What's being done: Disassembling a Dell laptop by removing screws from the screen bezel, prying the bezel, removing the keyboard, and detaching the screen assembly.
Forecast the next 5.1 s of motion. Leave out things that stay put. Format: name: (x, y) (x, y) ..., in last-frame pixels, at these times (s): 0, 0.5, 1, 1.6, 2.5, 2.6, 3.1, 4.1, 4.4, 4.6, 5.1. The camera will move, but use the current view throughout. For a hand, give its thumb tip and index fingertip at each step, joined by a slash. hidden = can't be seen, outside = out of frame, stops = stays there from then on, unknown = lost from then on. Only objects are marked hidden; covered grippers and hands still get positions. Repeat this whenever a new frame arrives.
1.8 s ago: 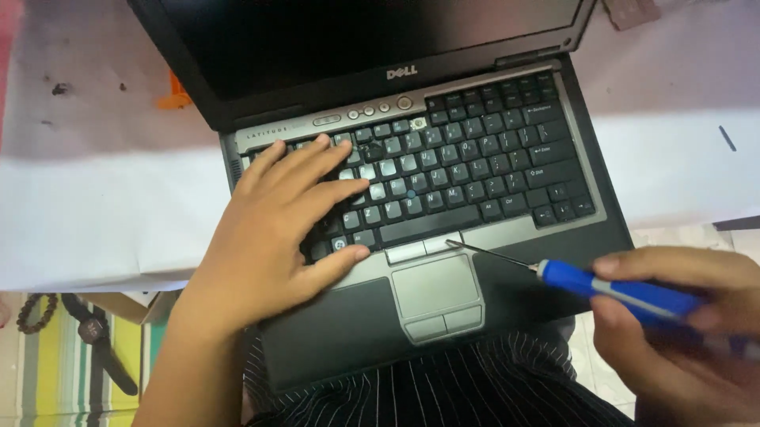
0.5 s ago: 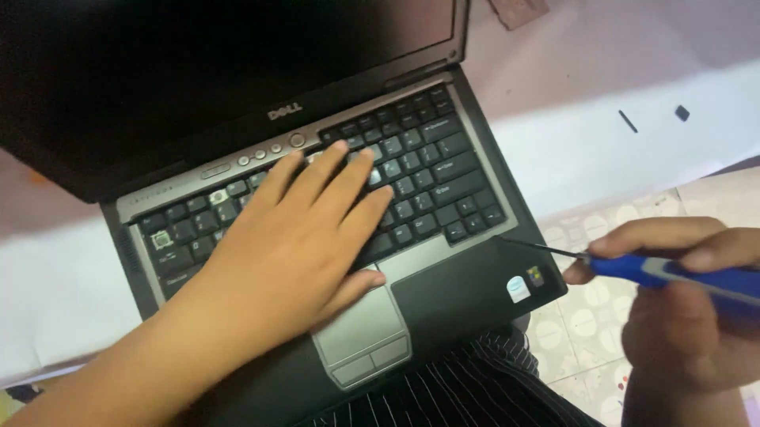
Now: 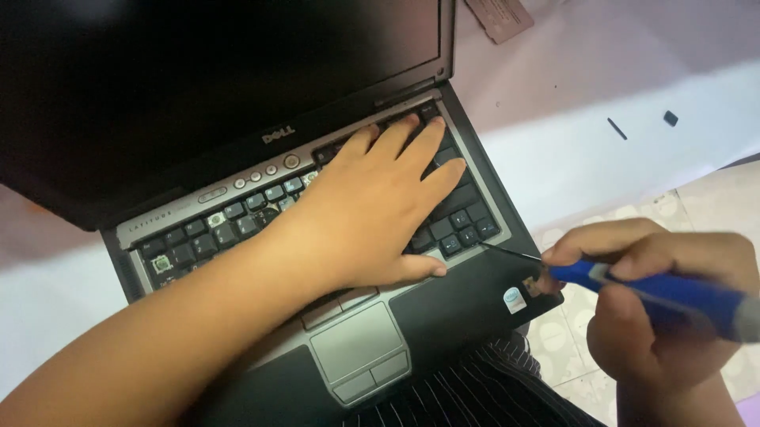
blue and grey screwdriver handle: (653, 297) (642, 304) (702, 175) (512, 112) (544, 20) (541, 20) outside outside outside outside (521, 10)
metal screwdriver shaft: (513, 253) (506, 252) (544, 185) (438, 107) (442, 61) (441, 64) (460, 59) (457, 80) (455, 70) (455, 77) (457, 82)
silver hinge cover strip: (267, 171) (267, 171) (267, 171) (267, 171) (267, 171) (267, 171) (267, 171) (205, 202) (191, 197) (198, 199) (198, 204)
left hand: (439, 275)/(450, 167) (442, 274)/(437, 145) (372, 263)/(343, 136) (361, 260)/(339, 127) (359, 265)/(338, 112) (359, 266)/(336, 110) (360, 266)/(333, 108) (365, 237)/(340, 133) (362, 235)/(339, 134) (363, 234)/(341, 132) (359, 222)/(340, 131)
right hand: (608, 276)/(623, 264) (572, 288)/(587, 272) (667, 179)/(718, 131) (452, 111)/(492, 98) (472, 34)/outside (464, 35)/(527, 3) outside outside/(511, 13) outside outside (492, 8)/(501, 19)

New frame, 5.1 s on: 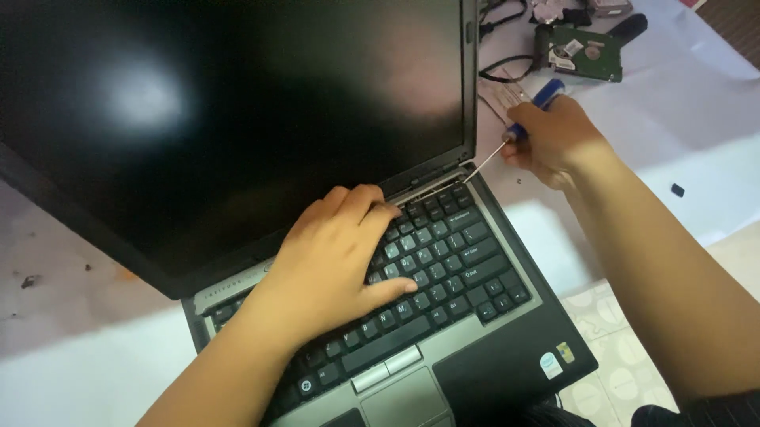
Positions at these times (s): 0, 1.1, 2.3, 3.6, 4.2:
blue and grey screwdriver handle: (538, 107) (624, 103) (526, 89) (478, 134) (470, 130)
metal screwdriver shaft: (484, 161) (569, 163) hidden hidden hidden
Dell laptop: (344, 247) (344, 247) (332, 238) stops
silver hinge cover strip: (264, 270) (313, 227) stops
left hand: (410, 289)/(393, 211) (104, 237)/(18, 212) (109, 221)/(123, 190) (94, 221)/(104, 183) (118, 209)/(130, 197)
right hand: (513, 105)/(521, 114) (602, 99)/(615, 76) (485, 107)/(495, 125) (453, 156)/(457, 137) (452, 155)/(450, 128)

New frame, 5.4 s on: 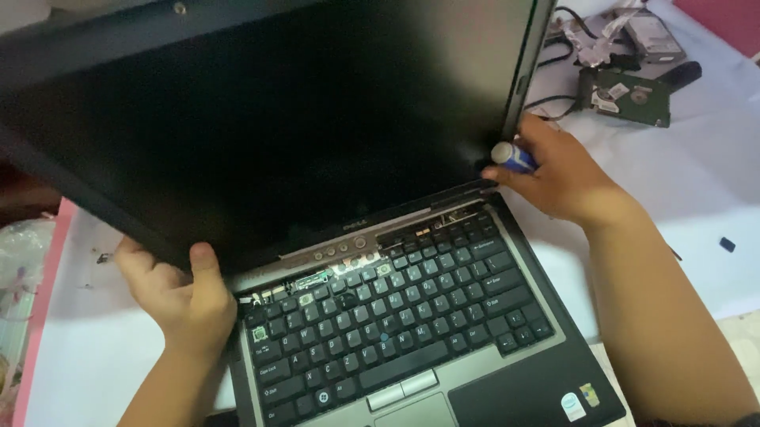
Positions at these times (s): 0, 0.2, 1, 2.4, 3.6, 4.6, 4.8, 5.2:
blue and grey screwdriver handle: (513, 157) (506, 157) (498, 153) (636, 116) (406, 184) (399, 181) (403, 187) (446, 152)
metal screwdriver shaft: hidden hidden hidden (581, 208) (267, 154) (285, 176) (291, 182) (355, 196)
left hand: (200, 246)/(154, 227) (199, 247)/(153, 230) (197, 246)/(163, 221) (218, 242)/(220, 215) (256, 147)/(243, 140) (288, 175)/(270, 181) (308, 183)/(285, 182) (344, 220)/(336, 220)
right hand: (490, 174)/(497, 142) (485, 176)/(504, 152) (476, 175)/(501, 159) (632, 122)/(582, 112) (392, 204)/(408, 177) (402, 185)/(408, 175) (400, 200)/(407, 179) (445, 165)/(443, 140)

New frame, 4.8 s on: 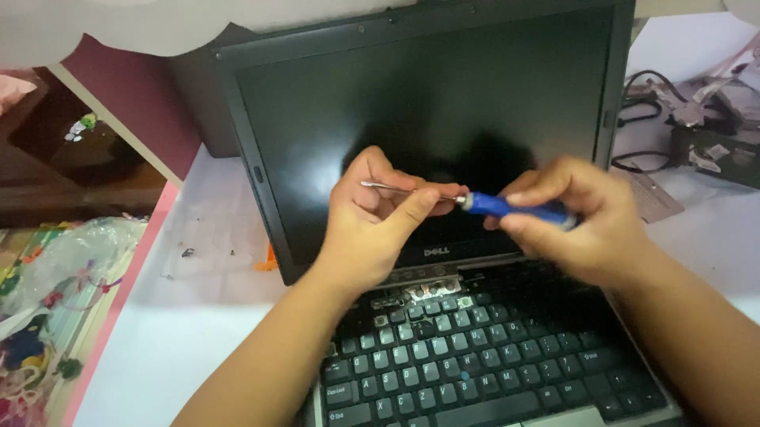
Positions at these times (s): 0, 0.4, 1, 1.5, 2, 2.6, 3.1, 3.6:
blue and grey screwdriver handle: (519, 210) (583, 175) (534, 217) (527, 241) (533, 240) (538, 228) (457, 244) (454, 221)
metal screwdriver shaft: (407, 191) (472, 211) (460, 266) (456, 276) (460, 277) (462, 276) hidden hidden
left hand: (433, 191)/(407, 188) (458, 234)/(447, 234) (435, 254)/(448, 252) (423, 288)/(444, 267) (403, 291)/(411, 279) (405, 290)/(390, 284) (443, 284)/(446, 276) (455, 281)/(430, 275)
right hand: (513, 223)/(524, 202) (584, 187)/(577, 164) (556, 212)/(527, 194) (535, 270)/(516, 223) (563, 248)/(520, 222) (576, 233)/(515, 218) (459, 249)/(434, 196) (459, 285)/(451, 186)

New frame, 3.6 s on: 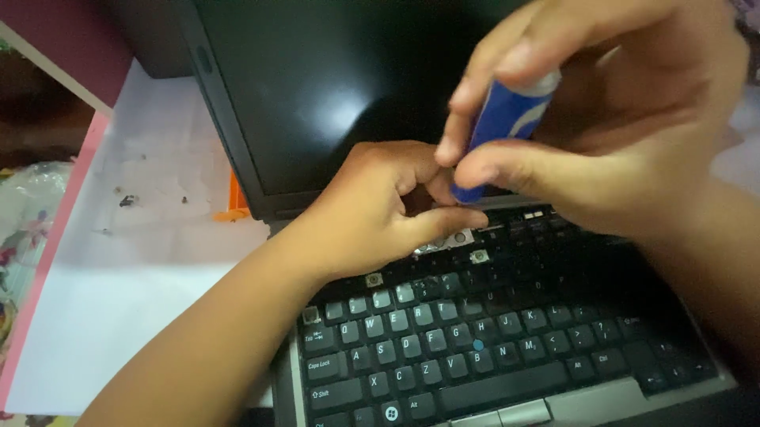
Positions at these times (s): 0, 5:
left hand: (479, 229)/(445, 221) (474, 231)/(449, 195)

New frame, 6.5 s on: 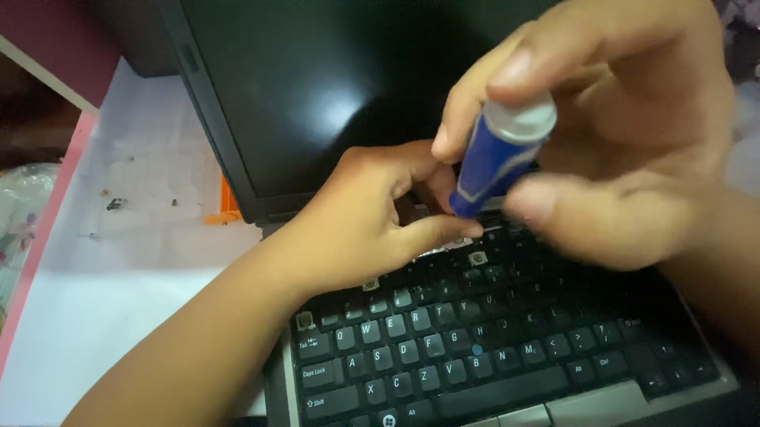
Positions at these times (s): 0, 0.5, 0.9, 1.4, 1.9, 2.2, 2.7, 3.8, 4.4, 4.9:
blue and grey screwdriver handle: (499, 154) (539, 187) (518, 153) (541, 143) (561, 168) (612, 167) (685, 84) (629, 88) (594, 117) (169, 143)
metal screwdriver shaft: hidden hidden hidden hidden hidden hidden (520, 207) (505, 184) (448, 242) (229, 260)
left hand: (474, 237)/(453, 214) (483, 250)/(472, 246) (486, 247)/(480, 232) (487, 240)/(463, 235) (495, 250)/(473, 243) (496, 245)/(487, 238) (450, 249)/(467, 226) (104, 226)/(88, 238) (331, 260)/(363, 221) (271, 279)/(297, 252)
right hand: (512, 200)/(536, 58) (502, 301)/(569, 90) (525, 209)/(488, 134) (502, 239)/(495, 144) (496, 241)/(500, 133) (510, 235)/(511, 165) (585, 133)/(587, 80) (586, 112)/(573, 70) (573, 168)/(594, 44) (161, 218)/(91, 8)

